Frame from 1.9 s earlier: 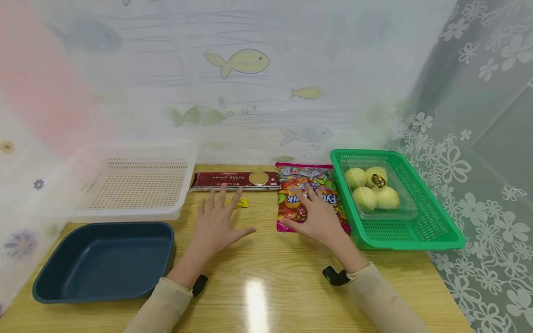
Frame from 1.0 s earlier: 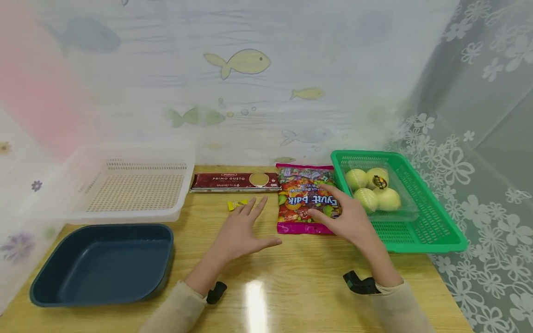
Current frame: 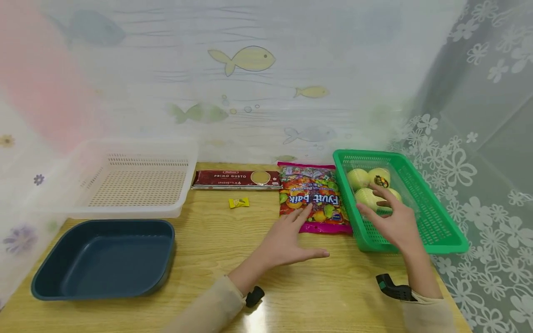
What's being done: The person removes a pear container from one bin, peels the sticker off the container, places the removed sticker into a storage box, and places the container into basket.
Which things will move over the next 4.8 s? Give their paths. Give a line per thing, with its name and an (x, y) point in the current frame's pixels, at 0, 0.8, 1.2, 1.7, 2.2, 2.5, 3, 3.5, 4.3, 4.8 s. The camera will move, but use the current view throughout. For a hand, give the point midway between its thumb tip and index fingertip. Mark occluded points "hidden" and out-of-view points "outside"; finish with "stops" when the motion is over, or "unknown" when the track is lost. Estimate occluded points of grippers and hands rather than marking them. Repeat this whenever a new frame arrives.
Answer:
left hand: (318, 226) (345, 235) (357, 234) (367, 232) (367, 225) stops
right hand: (362, 194) (398, 196) (412, 198) (421, 198) (422, 197) (420, 194) (412, 192) (406, 190) (401, 191) (401, 189)

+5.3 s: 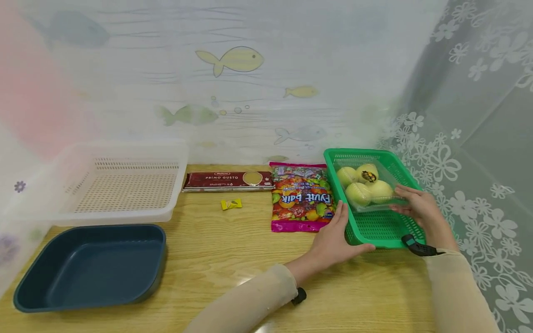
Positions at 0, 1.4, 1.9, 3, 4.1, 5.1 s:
clear plastic container of pears: (370, 185) (382, 159) (371, 173) (359, 207) (346, 202) (336, 187)
black and gold sticker: (369, 176) (388, 151) (375, 162) (366, 190) (349, 185) (341, 172)
left hand: (357, 222) (357, 222) (341, 211) (307, 174) (306, 186) (300, 181)
right hand: (392, 186) (411, 168) (405, 176) (401, 195) (393, 187) (384, 194)

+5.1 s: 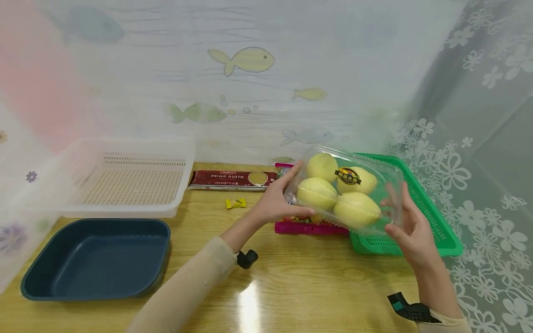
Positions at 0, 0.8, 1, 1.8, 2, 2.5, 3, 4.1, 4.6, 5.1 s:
clear plastic container of pears: (343, 191) (335, 186) (330, 189) (294, 215) (284, 226) (266, 246) (253, 248) (245, 240) (245, 241) (241, 243)
black and gold sticker: (348, 176) (337, 173) (332, 177) (294, 203) (284, 213) (265, 234) (254, 238) (244, 231) stops
left hand: (307, 184) (297, 188) (292, 191) (255, 223) (245, 234) (230, 255) (219, 257) (211, 243) stops
right hand: (391, 199) (375, 202) (369, 204) (332, 230) (321, 238) (300, 255) (288, 258) (278, 244) (267, 221) (249, 219)

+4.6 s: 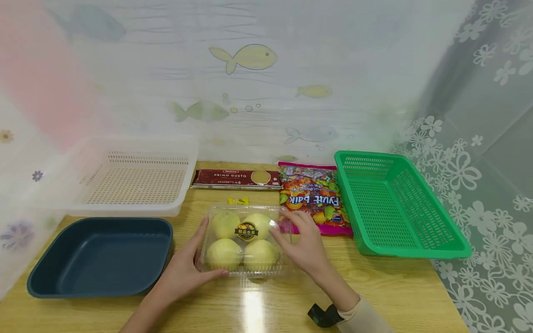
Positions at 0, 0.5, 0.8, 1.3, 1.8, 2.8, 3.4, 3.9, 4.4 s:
right hand: (270, 221) (252, 218) (250, 223) (249, 231) stops

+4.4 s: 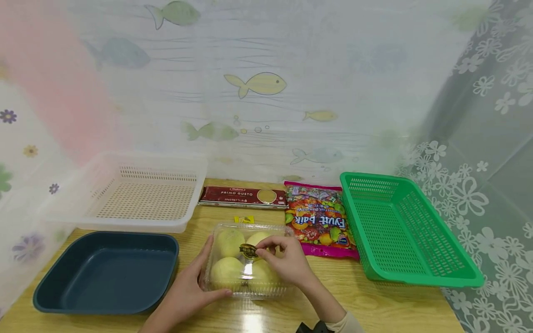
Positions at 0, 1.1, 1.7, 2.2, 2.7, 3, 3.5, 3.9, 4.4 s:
black and gold sticker: (248, 251) (253, 243) (255, 242) (256, 240) (258, 234) (257, 227) (238, 218) (216, 212) (177, 231)
dark blue plastic storage box: (110, 273) (110, 273) (110, 273) (110, 273) (112, 272) (115, 272) (117, 271) (120, 269) (126, 268)
left hand: (222, 260) (208, 259) (119, 250) unknown
right hand: (253, 250) (260, 243) (262, 241) (264, 240) (265, 235) (264, 229) (247, 218) (226, 212) (186, 227)

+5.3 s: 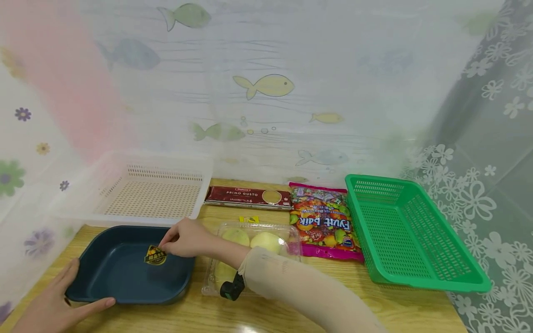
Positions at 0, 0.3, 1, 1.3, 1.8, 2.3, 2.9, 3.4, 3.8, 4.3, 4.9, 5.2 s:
black and gold sticker: (155, 255) (155, 257) (174, 280) stops
right hand: (159, 249) (156, 252) (153, 255) (156, 253) (175, 242) (224, 231) (266, 237) (277, 240) (287, 243) (300, 253) (297, 266) (293, 271)

